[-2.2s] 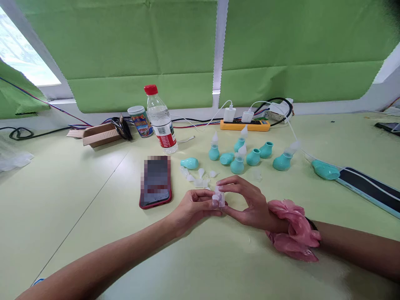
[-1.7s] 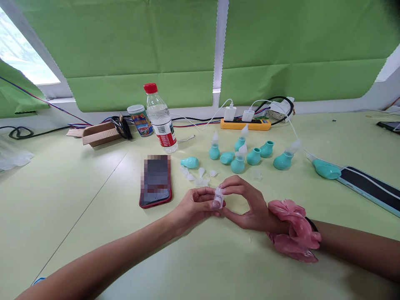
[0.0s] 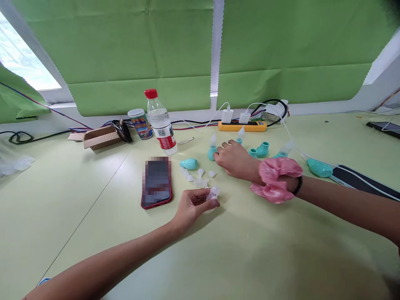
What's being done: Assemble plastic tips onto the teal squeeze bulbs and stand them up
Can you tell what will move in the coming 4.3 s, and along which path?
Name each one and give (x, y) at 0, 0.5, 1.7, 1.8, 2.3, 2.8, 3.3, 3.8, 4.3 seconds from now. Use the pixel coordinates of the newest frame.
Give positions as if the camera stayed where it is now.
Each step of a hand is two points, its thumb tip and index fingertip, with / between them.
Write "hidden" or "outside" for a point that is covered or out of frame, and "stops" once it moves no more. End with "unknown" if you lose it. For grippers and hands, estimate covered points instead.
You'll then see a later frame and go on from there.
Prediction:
teal squeeze bulb: (225, 156) (224, 154) (235, 191) (235, 192) (233, 194) (233, 199) (234, 197) (236, 190) (241, 190)
clear plastic connector: (213, 195) (211, 192) (213, 194) (213, 194) (214, 199) (220, 206) (221, 200) (222, 186) (223, 190)
white plastic cone tip: (205, 183) (205, 183) (205, 183) (205, 183) (205, 183) (205, 183) (205, 183) (207, 187) (214, 189)
left hand: (221, 202)/(221, 203) (218, 197)/(216, 187) (218, 195)/(216, 190) (218, 197)/(216, 191) (223, 203)/(218, 196) (220, 214)/(227, 209) (217, 210)/(224, 192) (207, 192)/(204, 195) (213, 190)/(210, 188)
right hand: (226, 163)/(222, 161) (224, 167)/(218, 164) (230, 199)/(234, 187) (231, 199)/(233, 188) (227, 197)/(225, 193) (227, 212)/(224, 204) (224, 210)/(224, 202) (223, 194)/(220, 185) (231, 193)/(229, 186)

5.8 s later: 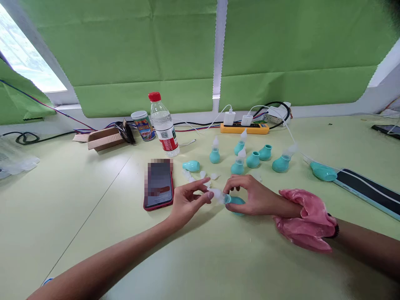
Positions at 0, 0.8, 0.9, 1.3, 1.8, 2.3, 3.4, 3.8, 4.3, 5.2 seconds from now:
teal squeeze bulb: (236, 205) (215, 165) stops
clear plastic connector: (221, 198) (216, 156) stops
white plastic cone tip: (215, 194) (217, 150) stops
clear plastic connector: hidden hidden hidden (208, 194) (212, 199) (219, 197) stops
left hand: (213, 193)/(212, 181) (206, 198)/(215, 188) (207, 198)/(216, 189) (208, 197)/(207, 197) (204, 198)/(212, 209) (210, 200)/(213, 206) (209, 202)/(214, 201) (209, 201)/(215, 196) (210, 201)/(217, 196) (211, 201)/(218, 196)
right hand: (229, 204)/(224, 197) (217, 161)/(212, 139) (217, 162)/(214, 137) (214, 184)/(209, 182) (219, 190)/(216, 191) (219, 189)/(217, 190) (218, 195)/(215, 195) (220, 194)/(214, 194) (221, 194)/(218, 194) (222, 194)/(219, 197)

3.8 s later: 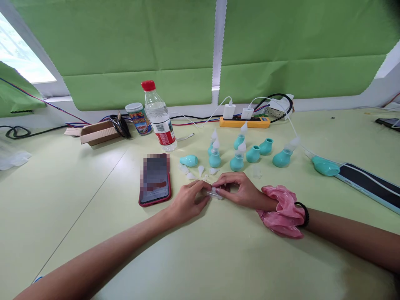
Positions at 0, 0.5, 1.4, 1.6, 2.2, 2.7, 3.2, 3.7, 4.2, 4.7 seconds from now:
left hand: (206, 197)/(212, 192) (207, 197)/(215, 192) (208, 197)/(216, 192) (208, 196)/(216, 192) (208, 198)/(216, 193) (209, 198)/(217, 195) (210, 199)/(218, 195) (209, 199)/(217, 194) (210, 198)/(215, 194) (195, 166)/(200, 158)
right hand: (218, 190)/(211, 189) (219, 190)/(216, 190) (220, 190)/(216, 192) (220, 190)/(216, 193) (221, 191)/(216, 194) (221, 191)/(216, 194) (220, 191)/(215, 194) (221, 193)/(213, 195) (217, 199)/(208, 188) (219, 193)/(215, 190)

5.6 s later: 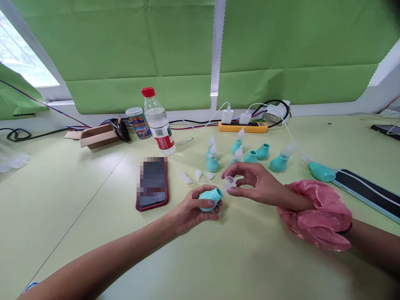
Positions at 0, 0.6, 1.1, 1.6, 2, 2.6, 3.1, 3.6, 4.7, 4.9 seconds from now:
teal squeeze bulb: (210, 199) (206, 199) (205, 202) (204, 205) (203, 204) (203, 205) (199, 201) (201, 204) (201, 208) (201, 209)
clear plastic connector: (229, 183) (225, 191) (225, 197) (222, 201) (223, 200) (223, 201) (215, 193) (218, 197) (215, 200) (215, 200)
white plastic cone tip: (210, 176) (210, 176) (210, 176) (210, 176) (210, 176) (209, 176) (226, 182) (227, 192) (221, 196) (221, 196)
left hand: (214, 203)/(216, 190) (220, 207)/(217, 199) (225, 208)/(218, 202) (221, 211)/(216, 206) (222, 207)/(215, 205) (223, 211)/(218, 205) (216, 199)/(214, 202) (218, 204)/(215, 200) (217, 205)/(216, 209) (218, 207)/(217, 208)
right hand: (227, 192)/(227, 182) (228, 196)/(223, 188) (229, 203)/(222, 198) (224, 206)/(218, 202) (230, 186)/(225, 182) (210, 182)/(205, 175) (227, 187)/(224, 180) (227, 204)/(224, 196) (226, 203)/(224, 200) (223, 199)/(225, 199)

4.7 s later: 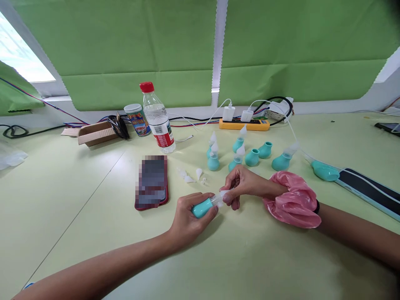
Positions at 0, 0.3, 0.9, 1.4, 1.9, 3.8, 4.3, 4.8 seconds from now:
teal squeeze bulb: (202, 208) (202, 210) (201, 206) (228, 164) hidden (226, 147) stops
clear plastic connector: (216, 200) (216, 200) (214, 194) (244, 142) hidden (227, 138) stops
white plastic cone tip: (223, 197) (222, 196) (220, 191) (254, 129) hidden (229, 132) stops
left hand: (218, 206)/(218, 209) (219, 207)/(218, 208) (214, 197)/(218, 206) (209, 195)/(219, 197) (212, 204)/(219, 209) (203, 193)/(210, 191) (207, 194)/(204, 192) (217, 207)/(217, 208)
right hand: (228, 204)/(225, 201) (225, 200)/(226, 200) (224, 188)/(222, 194) (249, 120)/(251, 135) unknown

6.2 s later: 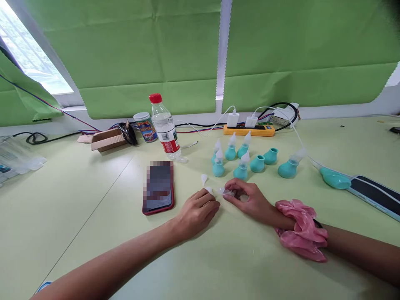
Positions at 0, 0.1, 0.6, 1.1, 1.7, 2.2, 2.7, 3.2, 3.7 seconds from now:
clear plastic connector: (227, 193) (226, 194) (223, 201) (223, 200) (224, 200) (225, 200) (226, 198) (228, 194) (227, 193)
left hand: (218, 208)/(221, 209) (218, 207)/(221, 208) (220, 203)/(220, 201) (220, 203)/(224, 202) (220, 205)/(222, 205) (220, 203)/(221, 203) (221, 206)/(229, 200) (207, 195)/(217, 184) (213, 198)/(217, 189)

